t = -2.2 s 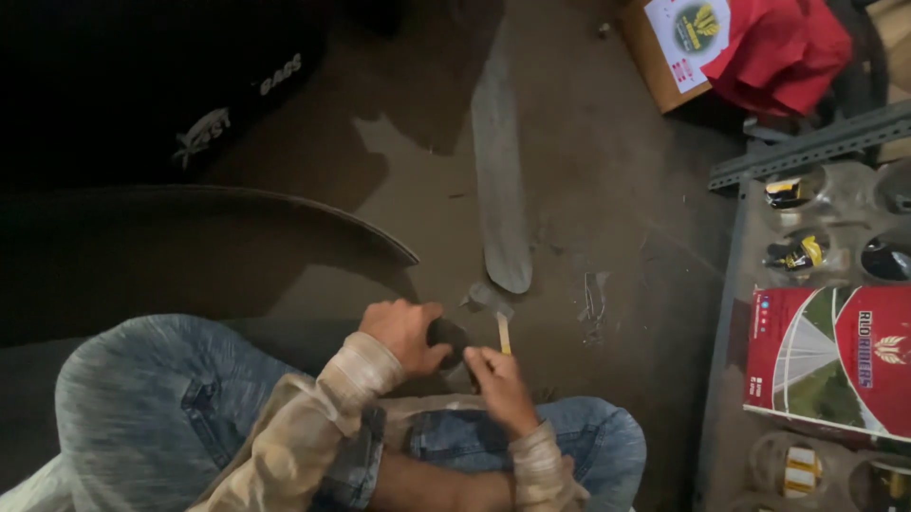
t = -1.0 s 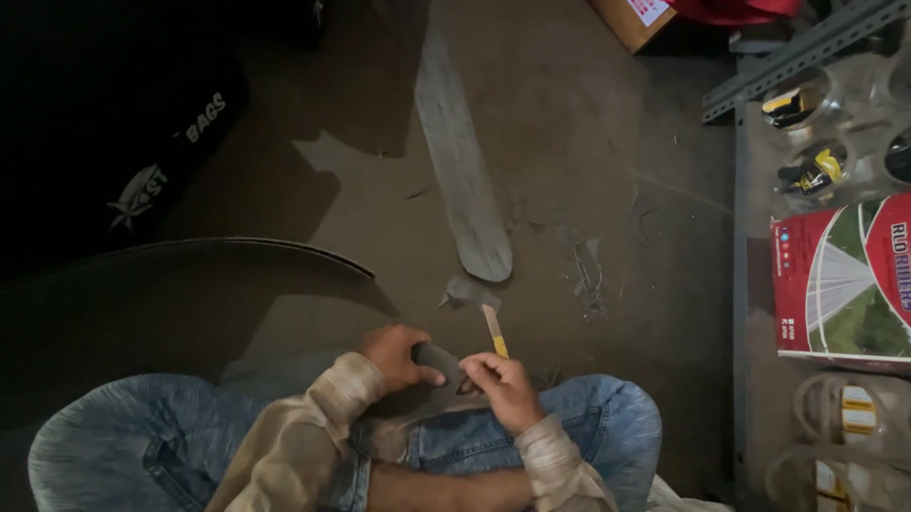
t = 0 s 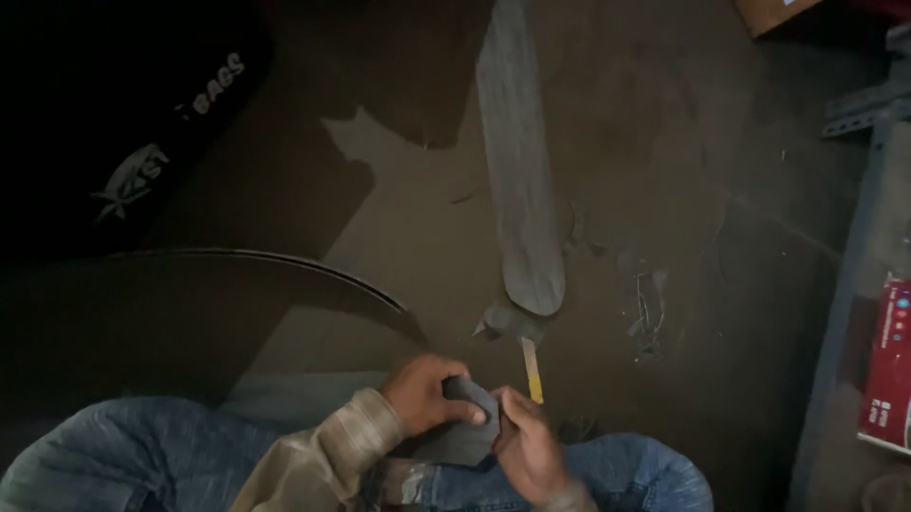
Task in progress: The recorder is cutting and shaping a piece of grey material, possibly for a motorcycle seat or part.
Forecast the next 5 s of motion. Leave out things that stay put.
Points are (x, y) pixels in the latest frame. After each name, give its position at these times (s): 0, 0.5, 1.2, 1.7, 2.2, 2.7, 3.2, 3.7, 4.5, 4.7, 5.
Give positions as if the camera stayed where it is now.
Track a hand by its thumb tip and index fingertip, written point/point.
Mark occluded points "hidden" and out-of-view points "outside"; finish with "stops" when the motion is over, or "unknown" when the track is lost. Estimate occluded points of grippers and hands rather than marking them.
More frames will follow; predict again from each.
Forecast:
grey strip with rounded end: (458, 434) (465, 430) (449, 410) (430, 404) (433, 409) (444, 394) (449, 375) (444, 381) (330, 381) stops
cutter blade with yellow handle: (531, 370) (531, 370) (525, 373) (495, 382) (515, 375) (524, 371) (498, 360) (476, 346) (466, 349) stops
left hand: (483, 422)/(463, 394) (488, 415)/(471, 393) (473, 389)/(449, 370) (451, 373)/(431, 349) (462, 381)/(441, 362) (469, 369)/(446, 364) (468, 345)/(444, 346) (458, 342)/(450, 339) (444, 357)/(436, 360) (445, 362)/(442, 360) (446, 368)/(439, 366)
right hand: (507, 396)/(491, 400) (507, 392)/(497, 403) (530, 386)/(536, 390) (503, 415)/(508, 391) (521, 399)/(510, 381) (528, 385)/(521, 388) (504, 391)/(514, 376) (480, 392)/(483, 352) (474, 384)/(483, 349) (477, 393)/(489, 357) (476, 391)/(485, 353)

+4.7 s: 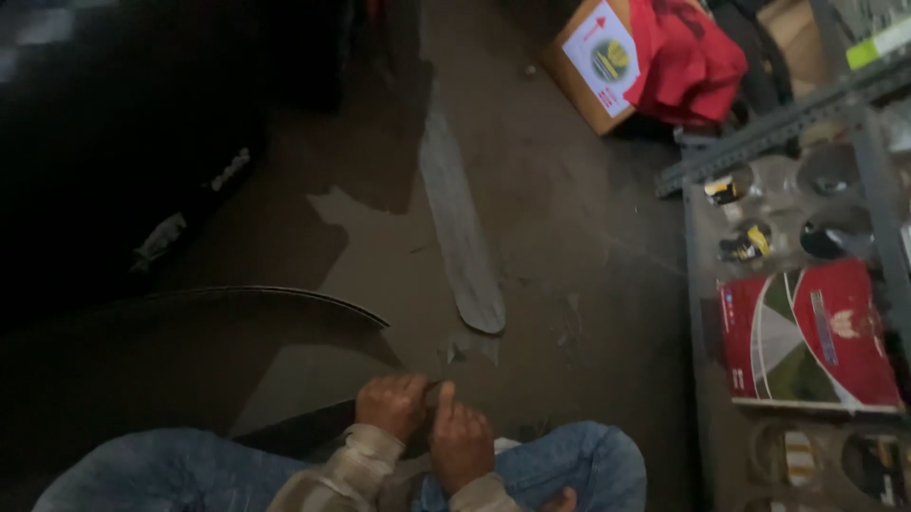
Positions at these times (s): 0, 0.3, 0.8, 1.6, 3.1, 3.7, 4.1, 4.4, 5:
grey strip with rounded end: (325, 427) (319, 433) (286, 427) (319, 349) (451, 373) (360, 416) (362, 421) (347, 406) (366, 415)
cutter blade with yellow handle: (438, 385) (437, 384) (443, 345) (458, 260) hidden hidden hidden hidden hidden
left hand: (420, 392)/(418, 390) (421, 399)/(415, 397) (394, 354)/(387, 353) (432, 263)/(421, 261) (490, 296)/(481, 301) (475, 296)/(478, 319) (500, 341)/(498, 340) (491, 320)/(487, 338) (490, 324)/(484, 357)
right hand: (449, 418)/(454, 384) (448, 417)/(450, 381) (459, 384)/(473, 362) (465, 291)/(474, 271) (488, 328)/(521, 316) (476, 332)/(497, 310) (534, 328)/(541, 313) (540, 358)/(546, 360) (501, 390)/(531, 381)

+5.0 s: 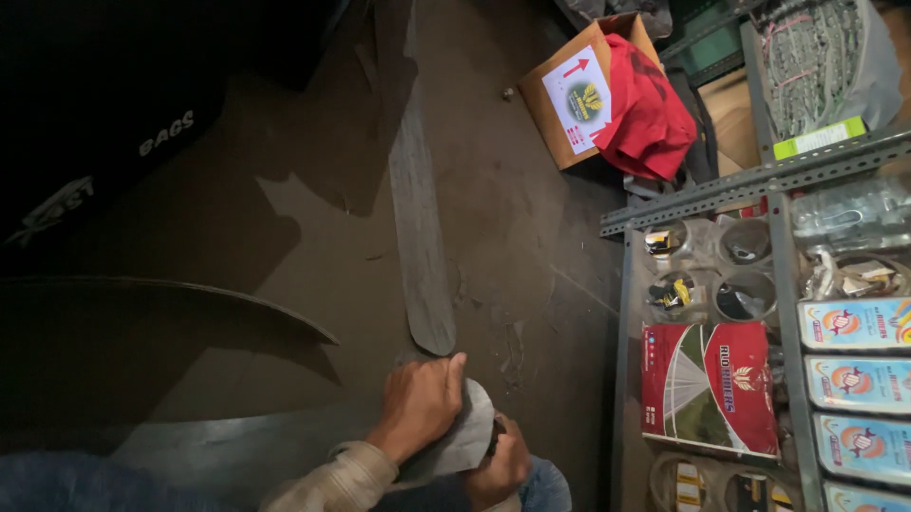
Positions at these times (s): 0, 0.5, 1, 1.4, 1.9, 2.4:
right hand: (462, 428)/(493, 421) (471, 411)/(486, 397) (486, 427)/(486, 421) (451, 434)/(472, 425) (455, 432)/(487, 419) (456, 427)/(487, 413)

